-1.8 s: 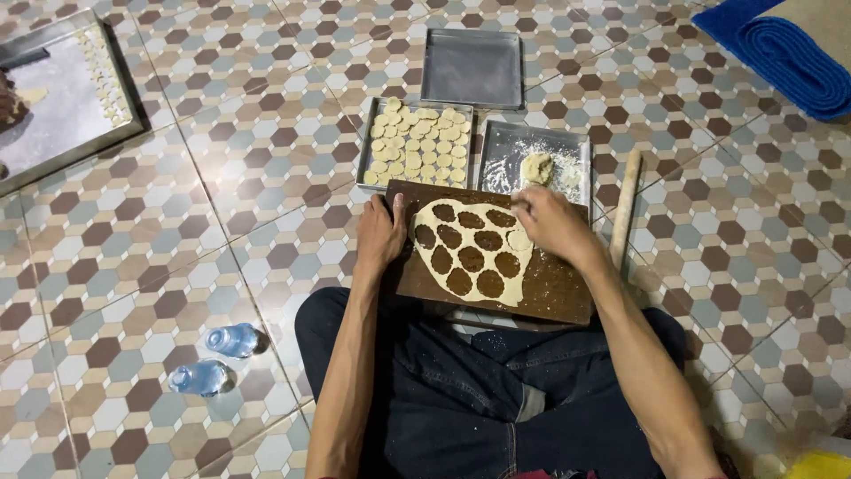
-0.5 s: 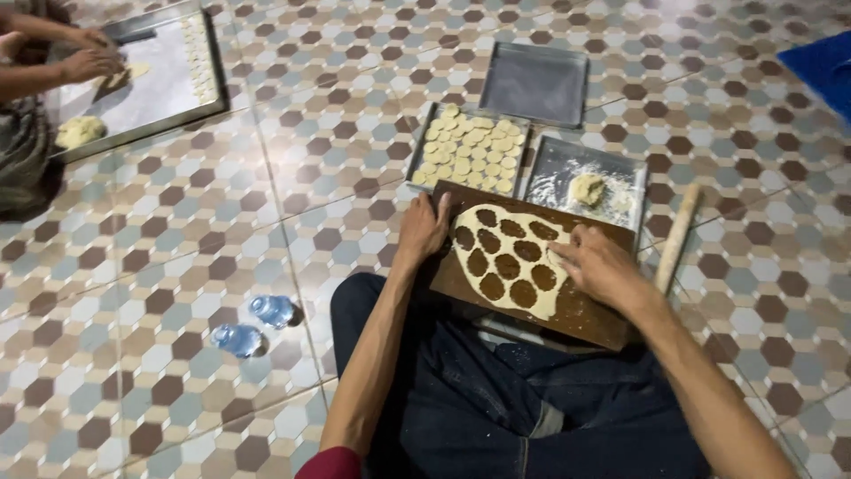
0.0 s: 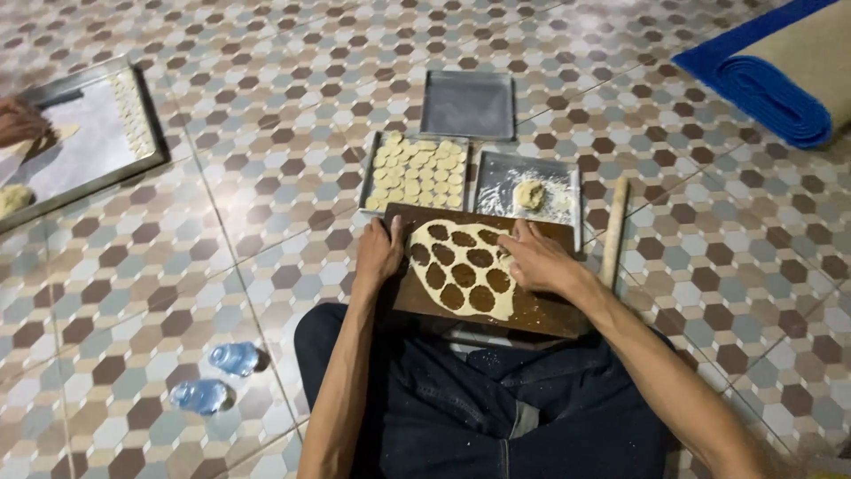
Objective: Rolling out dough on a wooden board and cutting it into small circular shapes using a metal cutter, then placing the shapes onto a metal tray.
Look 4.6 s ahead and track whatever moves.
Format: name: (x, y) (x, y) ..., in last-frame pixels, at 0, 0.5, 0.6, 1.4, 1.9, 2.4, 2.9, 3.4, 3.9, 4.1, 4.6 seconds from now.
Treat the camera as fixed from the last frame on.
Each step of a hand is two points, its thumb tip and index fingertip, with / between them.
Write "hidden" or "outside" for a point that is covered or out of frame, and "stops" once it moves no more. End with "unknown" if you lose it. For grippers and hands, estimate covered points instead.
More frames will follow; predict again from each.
fluted round metal cutter: hidden (513, 257) (510, 252) (549, 246) stops
pale dough sheet scraps: (463, 270) (463, 270) (463, 270) (463, 270) (463, 270) (463, 270) (470, 255) (491, 262) (487, 258) (491, 259) (496, 266)
left hand: (397, 216)/(383, 228) (396, 217)/(381, 230) (396, 215)/(381, 228) (395, 208)/(384, 221) (404, 220)/(382, 205) (433, 226)/(417, 206) (455, 213)/(441, 209) (492, 259)/(474, 220) (497, 271)/(488, 217) (490, 267)/(496, 214) (492, 263)/(496, 257)
right hand: (513, 270)/(505, 252) (510, 258)/(505, 254) (509, 256)/(502, 249) (426, 180)/(444, 145) (522, 258)/(523, 256) (516, 320)/(512, 322) (499, 306)/(503, 301) (499, 286)/(499, 283) (500, 250)/(506, 235) (502, 249)/(512, 226) (512, 254)/(522, 238)

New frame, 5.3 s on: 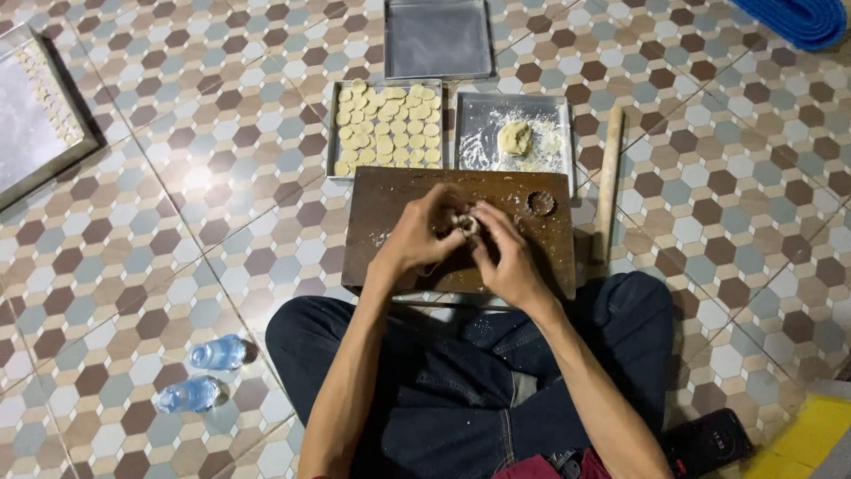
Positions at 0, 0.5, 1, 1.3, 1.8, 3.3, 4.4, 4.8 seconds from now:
pale dough sheet scraps: (464, 226) (427, 241) (415, 250) (415, 253) (476, 228) hidden (462, 201) (462, 201)
left hand: (466, 233)/(466, 196) (396, 179)/(398, 178) (398, 175)/(405, 171) (399, 176)/(406, 175) (431, 187)/(436, 182) (466, 234)/(453, 235) (496, 163)/(509, 141) (509, 150)/(509, 145)
right hand: (473, 241)/(473, 214) (409, 263)/(414, 227) (409, 269)/(400, 238) (421, 261)/(409, 247) (478, 193)/(467, 208) (576, 173)/(575, 166) (504, 137)/(509, 135) (516, 169)/(512, 135)

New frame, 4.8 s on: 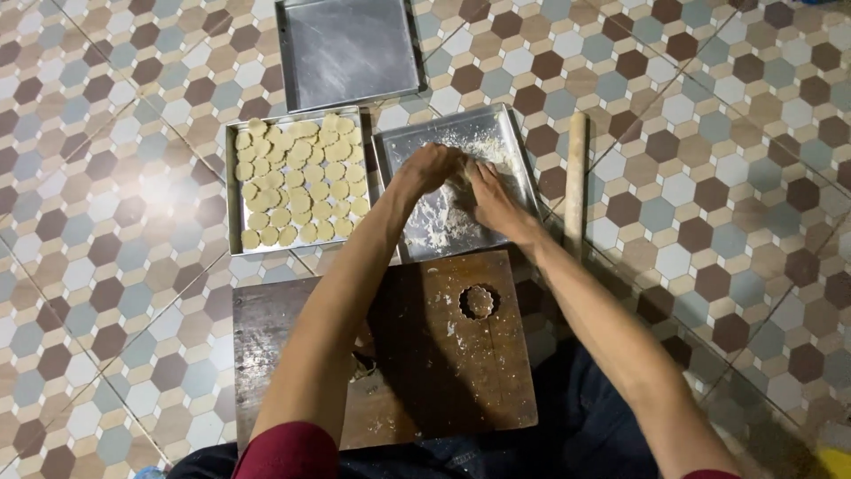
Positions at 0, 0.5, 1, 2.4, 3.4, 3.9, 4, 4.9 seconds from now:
lump of pale dough: (461, 173) (463, 172) (460, 166) (461, 164) (449, 163) stops
small chunk of pale dough: hidden hidden hidden (483, 173) (500, 188) (480, 170) (480, 172) (519, 148)
left hand: (461, 172)/(462, 163) (465, 176)/(461, 157) (457, 171)/(452, 166) (454, 168)/(455, 164) (443, 173)/(445, 156) (443, 173)/(440, 146) (444, 177)/(439, 145) (450, 191)/(442, 151)
right hand: (471, 201)/(461, 160) (470, 178)/(467, 175) (468, 178)/(471, 153) (482, 175)/(481, 157) (508, 168)/(491, 169) (470, 174)/(477, 162) (469, 188)/(477, 162) (513, 150)/(521, 130)

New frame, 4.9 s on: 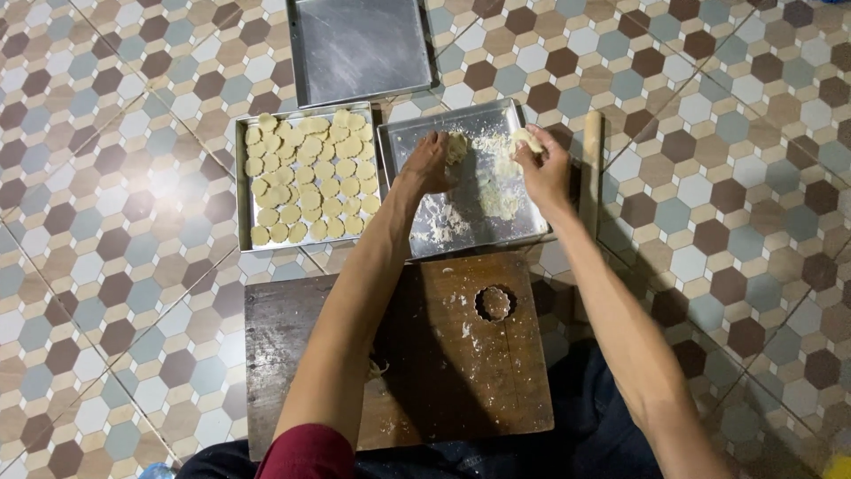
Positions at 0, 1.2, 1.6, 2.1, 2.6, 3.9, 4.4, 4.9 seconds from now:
pale dough sheet scraps: (378, 366) (378, 366) (348, 359) (350, 374) (359, 352) (343, 337) (254, 347) (243, 342)
small chunk of pale dough: (525, 141) (359, 333) (351, 356) hidden hidden hidden hidden hidden
left hand: (453, 184)/(445, 143) (351, 184)/(362, 186) (304, 372)/(345, 359) (312, 365)/(355, 356) (351, 389)/(350, 361) (357, 329)/(343, 344) (288, 324)/(263, 333) (275, 312)/(274, 325)
right hand: (518, 143)/(527, 123) (374, 342)/(357, 324) (361, 352)/(365, 356) (386, 371)/(374, 354) (379, 336)/(386, 328) (416, 345)/(400, 343) (521, 207)/(513, 198) (442, 219)/(438, 184)

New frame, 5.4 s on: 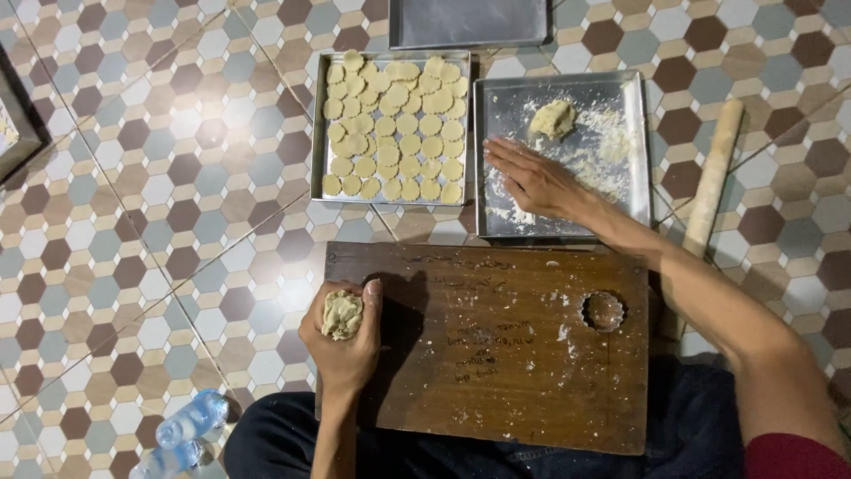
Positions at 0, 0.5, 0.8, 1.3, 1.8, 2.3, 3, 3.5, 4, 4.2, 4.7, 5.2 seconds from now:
pale dough sheet scraps: (342, 314) (344, 314) (347, 311) (351, 311) (349, 310) (349, 311) (347, 309) (349, 303) (359, 300) (370, 303) (378, 309) (371, 327)
flour-dusted metal tray: (561, 156) (561, 156) (561, 156) (561, 156) (560, 133) (562, 132) (567, 139) stops
left hand: (375, 281)/(371, 298) (380, 288)/(367, 297) (382, 287)/(370, 295) (385, 285)/(373, 293) (384, 286)/(373, 293) (385, 286)/(372, 294) (379, 284)/(371, 295) (381, 278)/(370, 292) (391, 284)/(380, 293) (398, 290)/(384, 299) (402, 298)/(393, 307) (397, 314)/(386, 326)
right hand: (504, 178)/(484, 159) (575, 173)/(553, 149) (549, 208)/(522, 199) (578, 166)/(569, 147) (539, 192)/(539, 160) (524, 167)/(507, 152) (531, 194)/(512, 196) (547, 147)/(539, 139) (465, 336)/(454, 340) (473, 328)/(465, 328) (471, 404)/(469, 356) (484, 341)/(489, 327)

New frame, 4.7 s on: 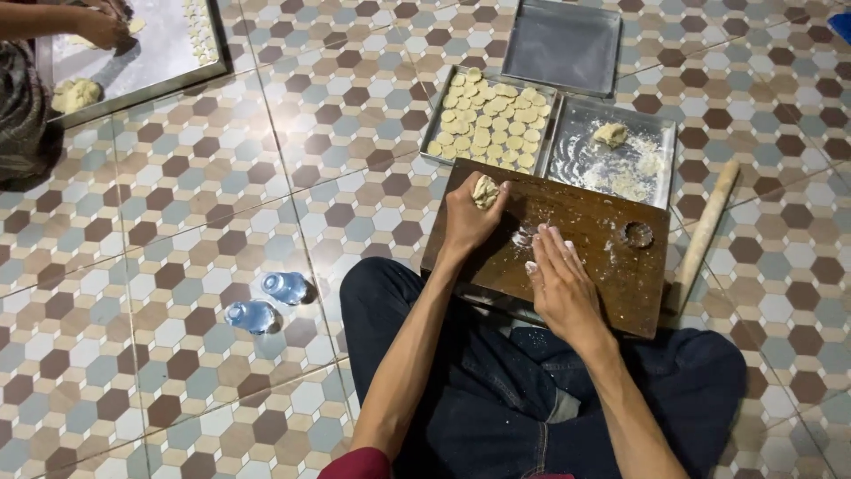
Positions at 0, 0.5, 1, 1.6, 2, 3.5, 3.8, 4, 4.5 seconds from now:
pale dough sheet scraps: (485, 192) (480, 199) (481, 198) (490, 197) (488, 196) (486, 218) (503, 211) (497, 210) (466, 216)
left hand: (506, 184)/(495, 194) (502, 191)/(489, 202) (505, 193)/(491, 202) (510, 190)/(497, 200) (509, 190)/(496, 200) (521, 215)/(487, 225) (513, 209)/(507, 193) (522, 214)/(493, 167) (444, 176)/(472, 194)
right hand: (535, 266)/(536, 240) (538, 251)/(544, 242) (538, 239)/(541, 239) (544, 239)/(546, 248) (542, 243)/(552, 250) (553, 249)/(557, 246) (570, 246)/(569, 243) (573, 246)/(572, 243) (582, 250)/(572, 243)

